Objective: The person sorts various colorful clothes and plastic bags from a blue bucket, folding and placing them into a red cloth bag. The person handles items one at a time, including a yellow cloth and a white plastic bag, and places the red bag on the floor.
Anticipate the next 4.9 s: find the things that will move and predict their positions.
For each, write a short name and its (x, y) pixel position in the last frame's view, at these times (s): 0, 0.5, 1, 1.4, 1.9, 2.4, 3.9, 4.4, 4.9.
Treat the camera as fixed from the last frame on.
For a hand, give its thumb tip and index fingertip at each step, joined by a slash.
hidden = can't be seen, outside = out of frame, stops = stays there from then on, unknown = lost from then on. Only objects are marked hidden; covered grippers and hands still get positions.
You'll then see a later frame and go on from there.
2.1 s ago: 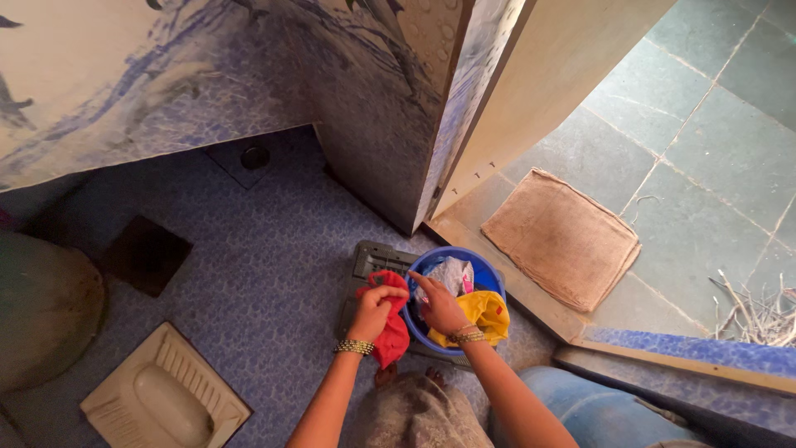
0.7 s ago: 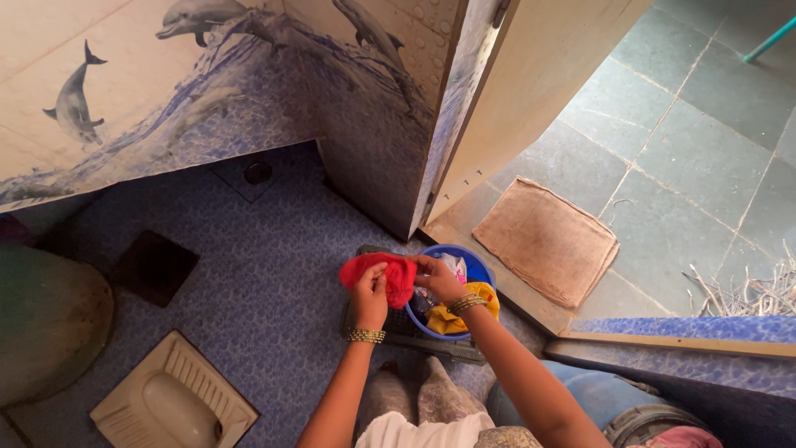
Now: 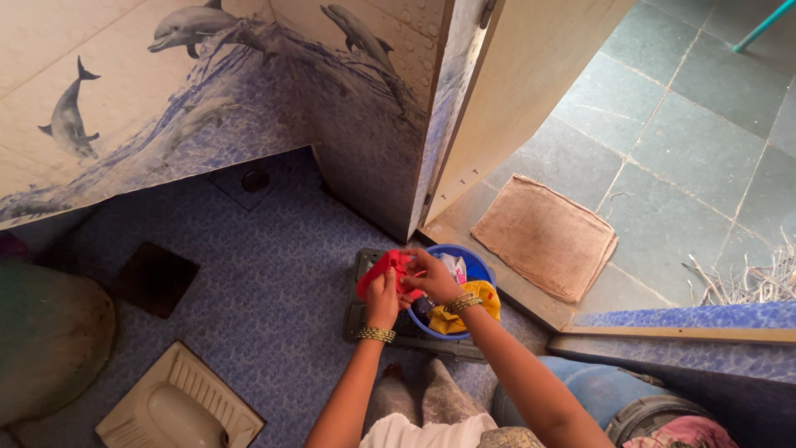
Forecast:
red cloth bag: (389, 271) (407, 284) (406, 261) (400, 261) (400, 290) (404, 283) (401, 287) (405, 282) (395, 280)
left hand: (389, 268)/(405, 280) (392, 280)/(386, 263) (380, 277)/(382, 247) (379, 270)/(373, 237) (396, 281)/(384, 252) (400, 285)/(387, 259) (370, 272)/(375, 270) (404, 288)/(397, 282) (367, 269)/(373, 266)
right hand: (405, 281)/(402, 256) (434, 254)/(434, 248) (443, 252)/(428, 242) (445, 246)/(441, 240) (449, 285)/(446, 281) (425, 300)/(425, 299) (423, 267)/(421, 268) (424, 249)/(419, 251) (432, 277)/(432, 279)

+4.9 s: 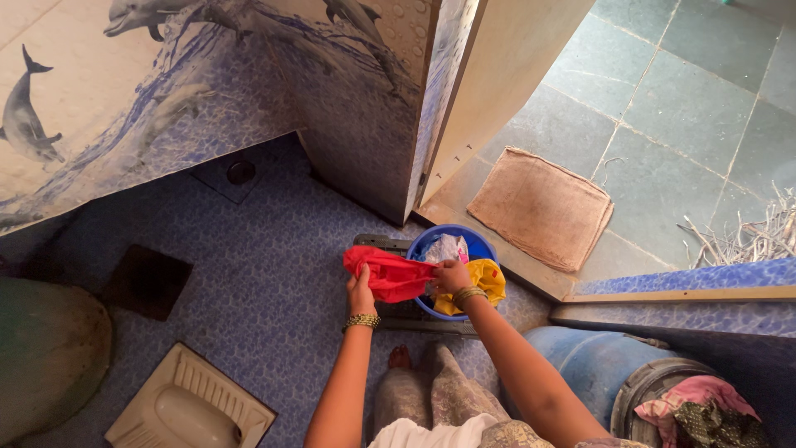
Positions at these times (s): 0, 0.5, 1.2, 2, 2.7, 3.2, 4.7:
left hand: (363, 265)/(369, 261) (364, 268)/(361, 262) (370, 289)/(364, 270) (380, 285)/(386, 255) (380, 285)/(382, 259) (382, 281)/(384, 260) (387, 282)/(388, 257)
right hand: (431, 268)/(431, 270) (427, 262)/(427, 259) (418, 254)/(414, 254) (403, 286)/(396, 282) (446, 275)/(445, 271) (427, 290)/(425, 289) (438, 270)/(436, 264)

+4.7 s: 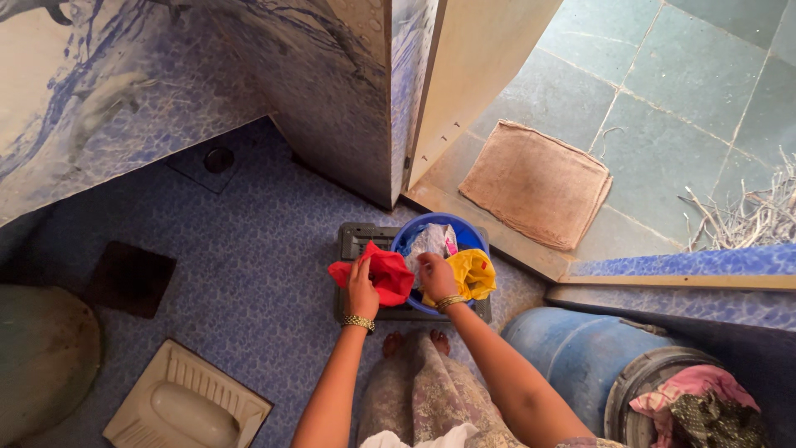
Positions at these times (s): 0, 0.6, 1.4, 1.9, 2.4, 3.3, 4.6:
red cloth bag: (383, 275) (383, 276) (385, 276) (382, 276) (394, 291) (387, 296) (364, 259)
white translucent plastic bag: (428, 245) (426, 249) (429, 251) (419, 248) (407, 246) (408, 259) (390, 271)
left hand: (368, 281)/(368, 254) (368, 282)/(369, 257) (372, 282)/(371, 257) (370, 282)/(371, 258) (388, 263)/(389, 257) (376, 263)/(379, 262) (378, 263)/(386, 259)
right hand: (422, 266)/(420, 259) (430, 278)/(428, 258) (438, 253)/(434, 251) (439, 257)/(438, 245) (411, 277)/(405, 276) (432, 246)/(433, 243) (402, 280)/(397, 268)

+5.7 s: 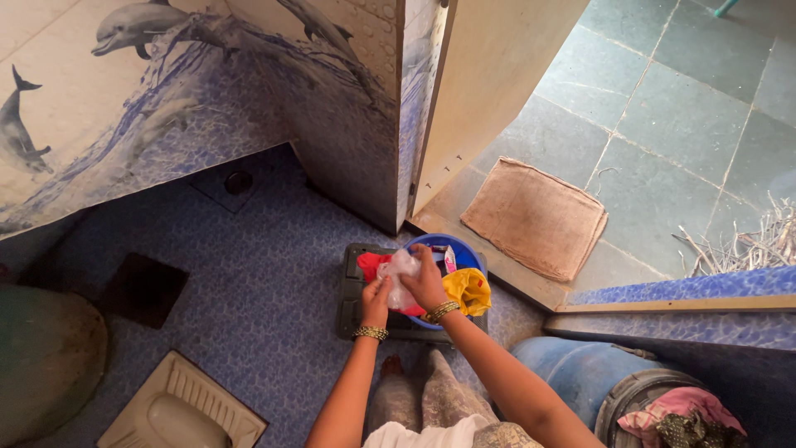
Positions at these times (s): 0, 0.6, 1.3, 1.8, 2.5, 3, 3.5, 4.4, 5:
red cloth bag: (374, 266) (384, 294) (383, 273) (394, 299) (382, 275) (393, 295) (394, 303) (382, 274) (387, 277)
white translucent plastic bag: (399, 275) (398, 284) (403, 285) (405, 280) (399, 281) (392, 274) (396, 274) (382, 285) (397, 284)
left hand: (389, 276)/(397, 278) (375, 276)/(387, 277) (388, 275)/(396, 278) (395, 280)/(397, 281) (382, 275)/(385, 275) (391, 278)/(387, 281) (390, 276)/(390, 283) (371, 270)/(378, 261) (385, 287)/(392, 261)
right hand: (401, 275)/(414, 247) (407, 286)/(399, 266) (409, 282)/(405, 271) (412, 277)/(405, 274) (408, 280)/(401, 269) (406, 279)/(395, 270) (401, 283)/(391, 265) (390, 284)/(384, 287) (395, 292)/(393, 274)

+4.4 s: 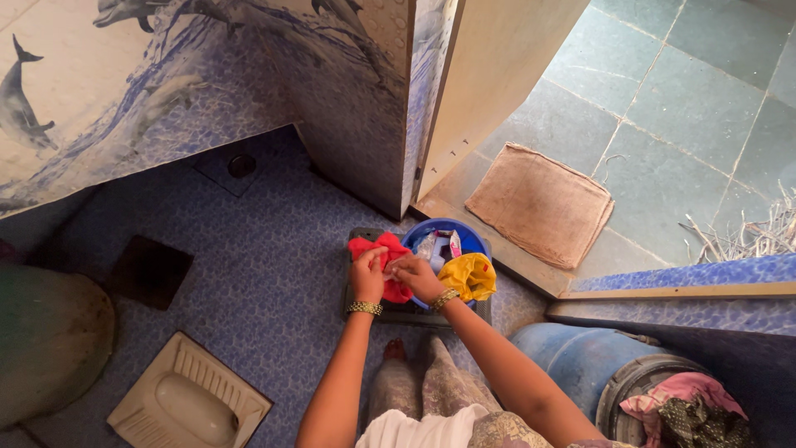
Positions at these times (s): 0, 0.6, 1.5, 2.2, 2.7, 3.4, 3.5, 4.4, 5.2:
red cloth bag: (388, 261) (393, 264) (392, 264) (386, 273) (386, 274) (383, 275) (383, 275) (389, 277) (390, 277)
yellow bag: (468, 277) (468, 277) (468, 277) (468, 277) (468, 277) (468, 277) (468, 277) (461, 276) (446, 242)
left hand: (377, 256)/(384, 248) (391, 274)/(398, 248) (377, 267)/(385, 249) (370, 271)/(376, 255) (373, 270)/(374, 256) (379, 279)/(371, 256) stops
right hand: (396, 272)/(390, 274) (400, 279)/(398, 261) (397, 280)/(393, 273) (423, 273)/(420, 269) (420, 270)/(421, 257) (406, 264)/(412, 250) (410, 262)/(415, 254) (459, 282)/(459, 271) (461, 271)/(461, 257)

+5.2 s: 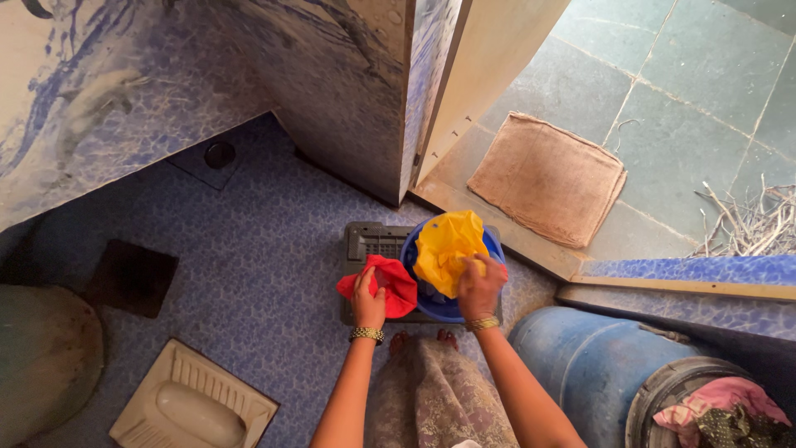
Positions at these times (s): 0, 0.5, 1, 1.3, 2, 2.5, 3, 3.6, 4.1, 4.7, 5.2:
red cloth bag: (388, 286) (388, 288) (389, 288) (386, 286) (369, 276) (388, 265) (427, 327) (411, 331) (410, 320) (419, 275) (395, 250)
yellow bag: (449, 250) (437, 242) (437, 242) (436, 242) (438, 269) (445, 261) (442, 261) (438, 285) (446, 287) (463, 264) (452, 278)
left hand: (383, 289)/(372, 266) (384, 290)/(374, 268) (380, 290)/(374, 269) (372, 289)/(372, 268) (399, 263)/(405, 259) (441, 272)/(433, 259) (446, 281)/(433, 264) (443, 281)/(431, 268) (416, 256)/(425, 261) (420, 253)/(417, 243) (410, 244)/(418, 233)
right hand: (465, 276)/(465, 261) (428, 290)/(435, 253) (449, 276)/(447, 265) (451, 277)/(458, 259) (458, 258)/(441, 252) (451, 245)/(436, 241) (451, 244)/(445, 230) (435, 318)/(425, 245) (443, 286)/(448, 247) (460, 256)/(471, 237) (433, 271)/(439, 250)

